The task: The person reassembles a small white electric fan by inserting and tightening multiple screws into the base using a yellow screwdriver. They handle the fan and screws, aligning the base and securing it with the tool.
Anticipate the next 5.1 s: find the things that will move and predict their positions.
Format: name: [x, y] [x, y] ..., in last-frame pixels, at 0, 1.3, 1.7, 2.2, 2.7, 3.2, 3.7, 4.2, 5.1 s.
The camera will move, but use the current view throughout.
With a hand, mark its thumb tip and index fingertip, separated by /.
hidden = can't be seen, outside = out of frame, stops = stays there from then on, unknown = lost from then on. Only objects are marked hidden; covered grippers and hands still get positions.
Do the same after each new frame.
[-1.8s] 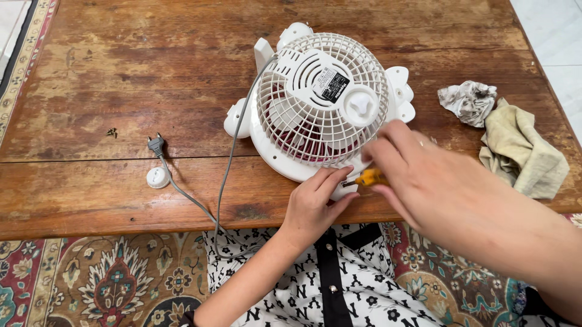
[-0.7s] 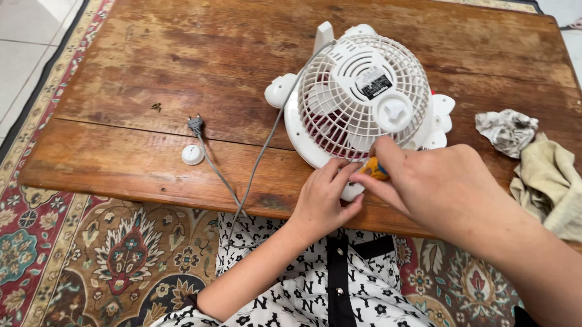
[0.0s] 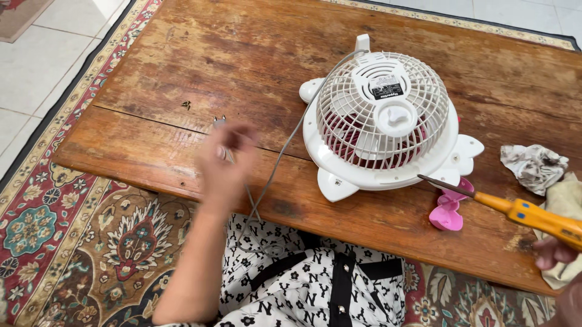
small white electric fan: [382, 120] [387, 119] [392, 118] [394, 113] [389, 111] [389, 111] [389, 108] [393, 106] [392, 118]
yellow screwdriver: [523, 212] [521, 217] [503, 237] [423, 245] [484, 208] [472, 197] [424, 157] [394, 152] [374, 170]
small metal screw: hidden hidden hidden hidden [361, 178] [359, 176] [362, 160] hidden hidden
left hand: [252, 141]/[249, 131] [391, 226]/[391, 216] [359, 207]/[359, 198] [344, 169]/[342, 165] [356, 181]/[354, 177] [354, 178]/[352, 172] [358, 165]/[357, 156] [346, 167]/[354, 161] [346, 186]/[346, 175]
right hand: outside/[557, 257] [546, 224]/[556, 230] [509, 235]/[527, 239] [430, 246]/[445, 236] [536, 207]/[530, 209] [503, 191]/[510, 191] [408, 165]/[431, 139] [381, 168]/[393, 141] [364, 187]/[376, 169]

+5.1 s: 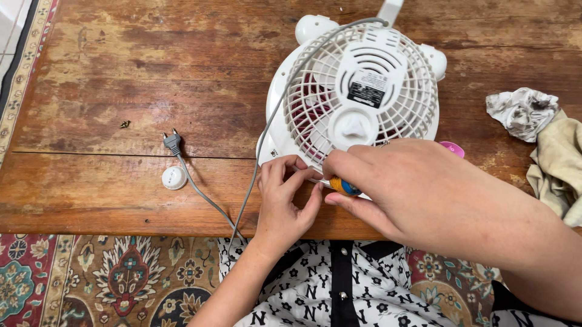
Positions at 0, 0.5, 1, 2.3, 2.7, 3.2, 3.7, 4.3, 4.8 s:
yellow screwdriver: [342, 185] [355, 169] [351, 167] [357, 184] [349, 186] [352, 166] [348, 164] [357, 166] [355, 186]
left hand: [319, 189]/[317, 176] [334, 193]/[324, 164] [337, 183]/[341, 156] [346, 189]/[350, 162] [350, 191]/[350, 166] [346, 187]/[347, 156] [348, 188]/[351, 164] [347, 187]/[349, 155] [351, 195]/[353, 165]
right hand: [334, 209]/[345, 182] [335, 187]/[394, 164] [360, 198]/[370, 155] [353, 207]/[367, 167] [365, 210]/[371, 168] [399, 207]/[393, 171] [345, 193]/[393, 176] [347, 197]/[378, 159] [360, 221]/[370, 165]

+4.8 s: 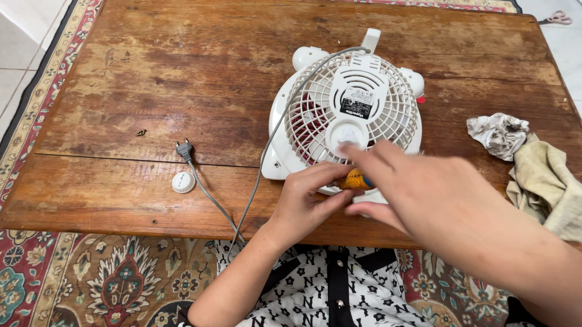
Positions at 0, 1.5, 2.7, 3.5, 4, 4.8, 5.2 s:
yellow screwdriver: [355, 181] [425, 173] [478, 206] [496, 230] [492, 224] [419, 212] [407, 207]
small metal screw: hidden [140, 130] hidden [376, 206] [383, 208] [373, 203] [371, 203]
left hand: [351, 195]/[353, 168] [137, 134]/[132, 128] [138, 122]/[135, 123] [369, 211]/[371, 191] [374, 210]/[386, 191] [365, 208]/[376, 188] [364, 209]/[372, 186]
right hand: [359, 211]/[368, 164] [434, 180]/[458, 165] [492, 210]/[513, 198] [537, 234]/[543, 225] [518, 236]/[538, 220] [410, 231]/[416, 200] [399, 225]/[402, 195]

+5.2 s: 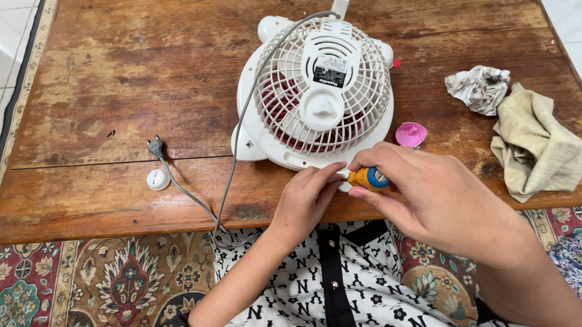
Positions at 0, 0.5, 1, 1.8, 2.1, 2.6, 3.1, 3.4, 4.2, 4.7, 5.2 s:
yellow screwdriver: [366, 177] [363, 173] [367, 170] [362, 160] [356, 168] [364, 160] [358, 166] [359, 166] [373, 169] [358, 166] [362, 164]
left hand: [338, 185]/[341, 161] [335, 186]/[340, 163] [337, 183]/[342, 158] [346, 184]/[348, 156] [349, 184]/[354, 157] [355, 182]/[362, 158] [352, 182]/[359, 155] [349, 183]/[356, 158] [354, 189]/[364, 160] [350, 183]/[358, 156] [350, 183]/[356, 157]
right hand: [360, 197]/[360, 166] [358, 192]/[360, 160] [360, 189]/[363, 155] [364, 179]/[382, 149] [358, 183]/[368, 146] [366, 176]/[408, 149] [359, 188]/[358, 140] [363, 188]/[347, 138] [366, 190]/[382, 145] [362, 179]/[380, 150] [350, 191]/[354, 137]

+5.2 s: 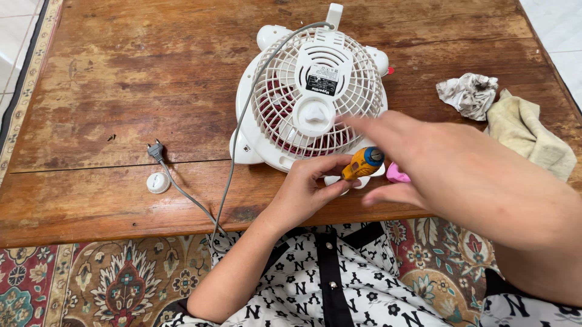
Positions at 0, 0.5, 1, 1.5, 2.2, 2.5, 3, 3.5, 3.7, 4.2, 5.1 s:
yellow screwdriver: [362, 163] [360, 167] [368, 172] [366, 168] [358, 172] [363, 156] [379, 148] [370, 157] [367, 159] [358, 154] [416, 148]
left hand: [350, 182]/[356, 156] [349, 183]/[357, 161] [352, 188]/[362, 163] [353, 184]/[361, 162] [344, 199]/[323, 178] [342, 194]/[328, 176] [341, 195]/[329, 176] [341, 195]/[329, 175] [341, 195]/[329, 176] [341, 195]/[329, 176] [111, 152]/[107, 148]
right hand: [352, 188]/[355, 136] [374, 186]/[370, 152] [382, 191]/[363, 151] [374, 198]/[363, 163] [358, 193]/[352, 166] [355, 172]/[356, 145] [362, 156]/[384, 131] [353, 167]/[371, 143] [354, 171]/[366, 144] [354, 169]/[354, 132] [424, 153]/[452, 130]

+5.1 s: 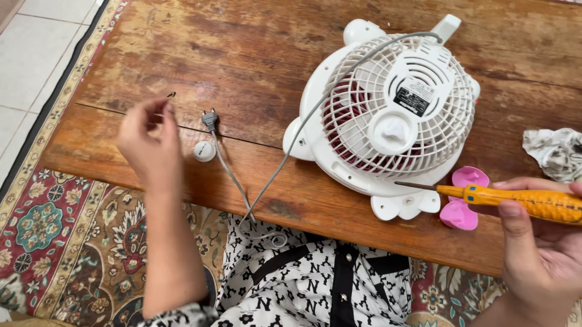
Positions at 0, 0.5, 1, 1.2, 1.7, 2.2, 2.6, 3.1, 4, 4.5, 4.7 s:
yellow screwdriver: [500, 198] [511, 214] [547, 233] [574, 240] [569, 264] [567, 262] [562, 261] [541, 291] [566, 259] [569, 258] [534, 244]
small metal screw: [172, 94] hidden hidden hidden [442, 213] [446, 214] [441, 216] [434, 241] [462, 203] hidden hidden
left hand: [172, 110]/[170, 105] [171, 94]/[166, 89] [175, 78]/[174, 78] [258, 106]/[261, 98] [427, 219]/[438, 197] [429, 218]/[446, 196] [426, 221]/[445, 200] [421, 242]/[440, 226] [444, 206]/[471, 178] [421, 210]/[444, 195] [399, 210]/[426, 195]
right hand: [509, 207]/[557, 192] [519, 222]/[556, 212] [547, 237]/outside [579, 245]/outside outside outside [577, 265]/outside [532, 297]/outside [546, 261]/outside [573, 270]/outside [564, 266]/[554, 258]

